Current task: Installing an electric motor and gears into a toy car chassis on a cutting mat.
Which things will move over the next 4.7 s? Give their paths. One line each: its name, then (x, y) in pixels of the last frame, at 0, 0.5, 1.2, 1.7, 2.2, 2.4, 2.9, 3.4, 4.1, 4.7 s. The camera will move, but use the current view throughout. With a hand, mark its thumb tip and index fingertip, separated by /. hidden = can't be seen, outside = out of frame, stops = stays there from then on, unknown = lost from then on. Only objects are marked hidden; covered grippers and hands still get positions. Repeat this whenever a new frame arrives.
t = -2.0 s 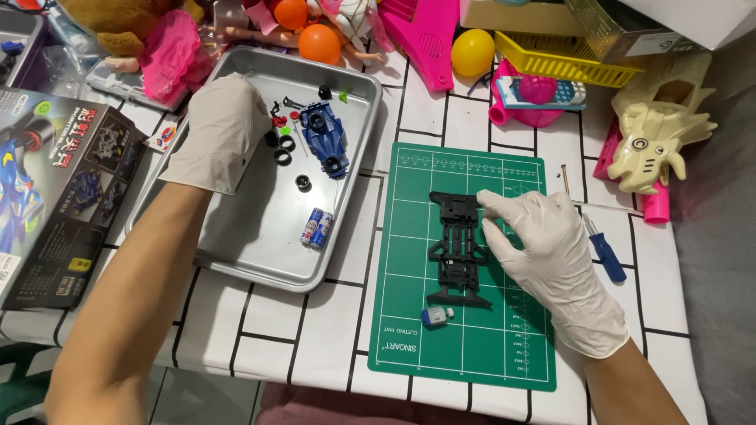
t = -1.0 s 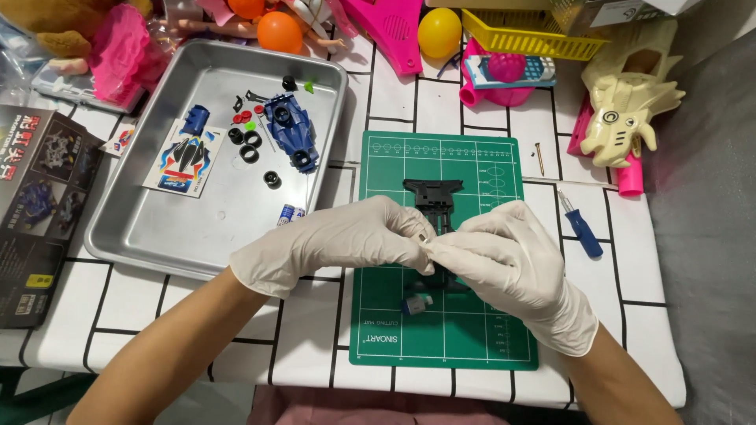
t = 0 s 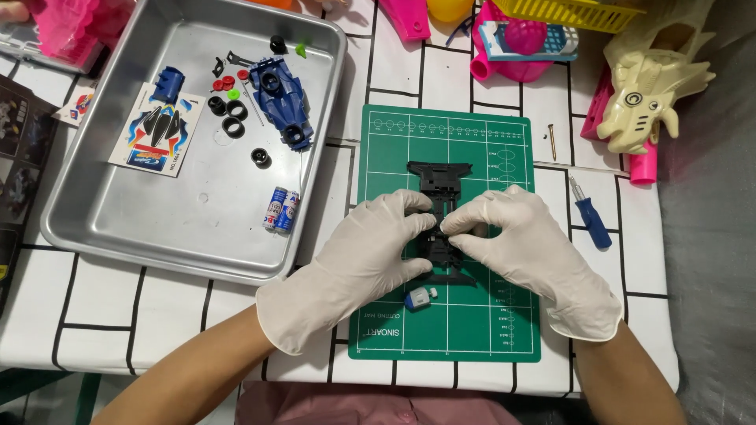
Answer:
right hand: (454, 240)/(439, 230) (452, 234)/(442, 235) (442, 242)/(435, 222) (446, 239)/(440, 234) (461, 225)/(445, 219) (457, 229)/(440, 223) (444, 237)/(434, 222) (444, 244)/(437, 221) (445, 243)/(444, 221) (465, 233)/(445, 216)

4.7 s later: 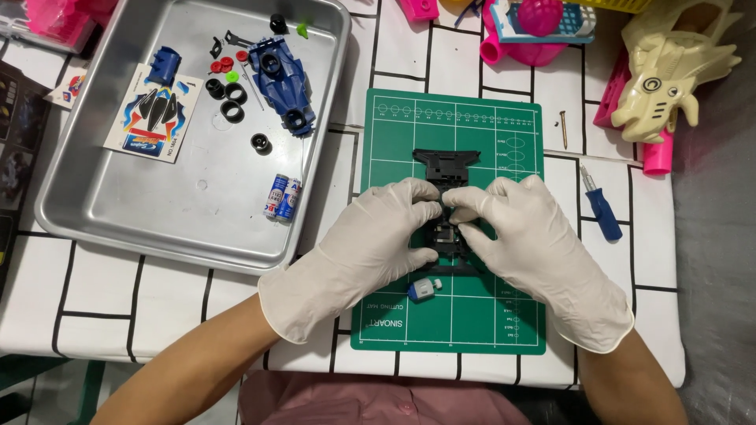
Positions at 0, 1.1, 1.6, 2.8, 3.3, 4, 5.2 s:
small silver and blue electric motor: (423, 288) (423, 288) (429, 286) (458, 231) (456, 230) (450, 237) (446, 238)
left hand: (431, 258)/(438, 217) (428, 257)/(431, 223) (418, 308)/(407, 282) (453, 247)/(466, 224) (439, 225)/(455, 213) (447, 234)/(447, 227) (446, 234)/(438, 228)
right hand: (471, 222)/(451, 205) (485, 208)/(470, 193) (481, 201)/(476, 189) (468, 241)/(464, 233) (464, 236)/(459, 233) (458, 237)/(452, 233) (448, 233)/(456, 238)

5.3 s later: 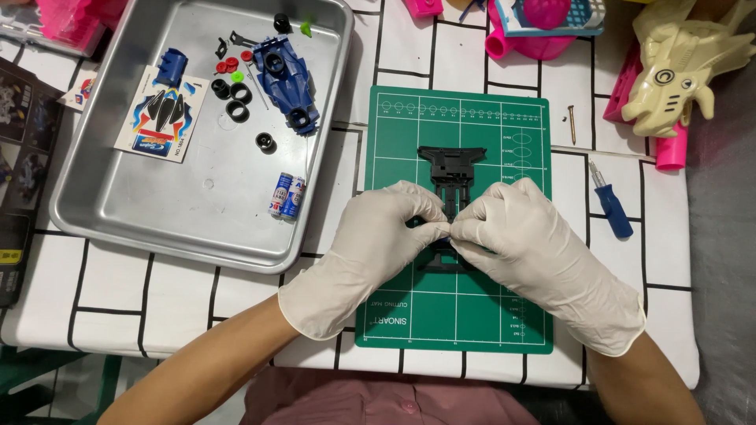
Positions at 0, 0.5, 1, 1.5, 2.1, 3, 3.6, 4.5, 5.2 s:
left hand: (451, 233)/(440, 225) (448, 231)/(435, 226) (449, 228)/(436, 223) (447, 231)/(436, 231) (446, 227)/(428, 230) (447, 231)/(436, 202) (453, 239)/(442, 186) (283, 186)/(288, 170) (236, 133)/(237, 83)
right hand: (451, 229)/(467, 238) (453, 227)/(472, 241) (474, 218)/(474, 215) (453, 238)/(457, 236) (453, 238)/(458, 235) (492, 195)/(492, 188) (478, 216)/(478, 207) (478, 203)/(469, 201) (486, 198)/(475, 194)

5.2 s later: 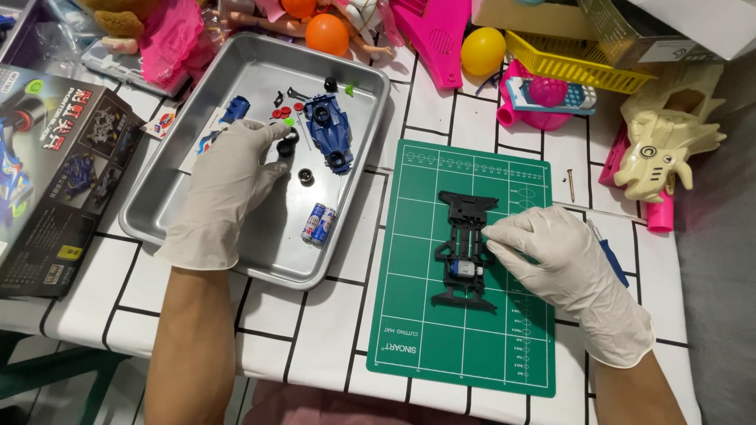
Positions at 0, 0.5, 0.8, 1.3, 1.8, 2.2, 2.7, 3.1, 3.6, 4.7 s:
black rubber tire ring: (286, 148) (278, 158) stops
left hand: (281, 168)/(289, 128) (280, 170)/(291, 152) (279, 176)/(284, 146) (275, 137)/(283, 125) (288, 125)/(294, 128) (277, 139)/(291, 126) (311, 113)/(286, 113) (285, 122)/(292, 117) (288, 124)/(292, 112) (275, 142)/(271, 127)

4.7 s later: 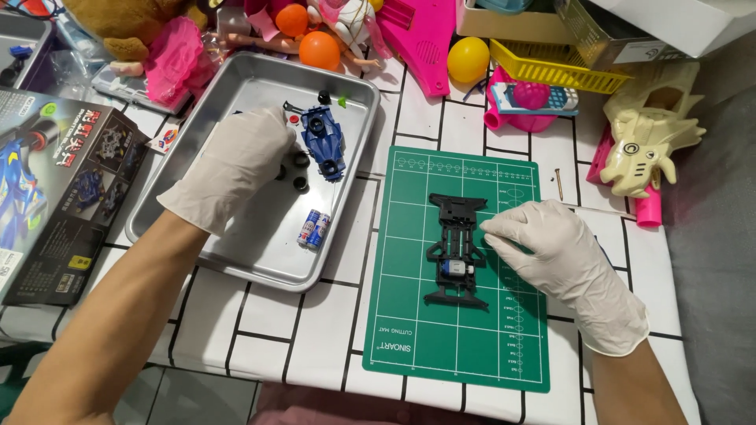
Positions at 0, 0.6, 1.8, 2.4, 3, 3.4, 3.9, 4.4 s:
thin metal axle: hidden (451, 223) (483, 231) (479, 230) (473, 236) (469, 233) (464, 230) hidden
left hand: (272, 150)/(268, 136) (444, 227)/(445, 229) (461, 229)/(481, 209) (467, 228)/(482, 207) (465, 229)/(489, 218) (458, 223)/(481, 210) (456, 234)/(471, 216) (463, 238)/(472, 215)
right hand: (492, 233)/(484, 232) (474, 244)/(472, 217) (488, 237)/(478, 230) (491, 234)/(482, 231) (487, 247)/(472, 253) (480, 244)/(465, 246) (496, 225)/(476, 239) (474, 232)/(457, 235)

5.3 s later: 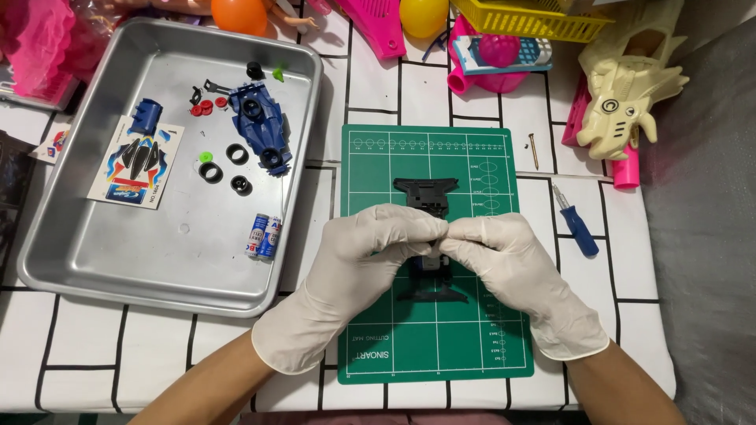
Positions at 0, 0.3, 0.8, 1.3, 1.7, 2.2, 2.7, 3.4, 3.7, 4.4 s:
black toy wheel: (433, 243) (432, 228) (434, 233) (434, 238) (433, 238) (435, 237) (432, 232) (436, 228) (446, 225) (451, 231)
black rubber tire ring: (237, 153) (237, 153) (237, 153) (237, 153) (237, 153) (237, 153) (237, 153) (236, 155) (284, 131) (436, 224)
left hand: (437, 242)/(444, 222) (439, 237)/(440, 202) (431, 242)/(446, 213) (438, 242)/(449, 212) (432, 245)/(437, 219) (430, 243)/(438, 221) (415, 243)/(431, 213) (235, 161)/(240, 152) (280, 142)/(286, 128) (425, 227)/(436, 200)
right hand: (438, 241)/(426, 249) (452, 227)/(435, 229) (446, 235)/(440, 239) (443, 243)/(436, 261) (444, 236)/(433, 241) (444, 238)/(434, 243) (444, 236)/(432, 234) (449, 233)/(437, 235) (457, 229)/(447, 227) (460, 235)/(455, 224)

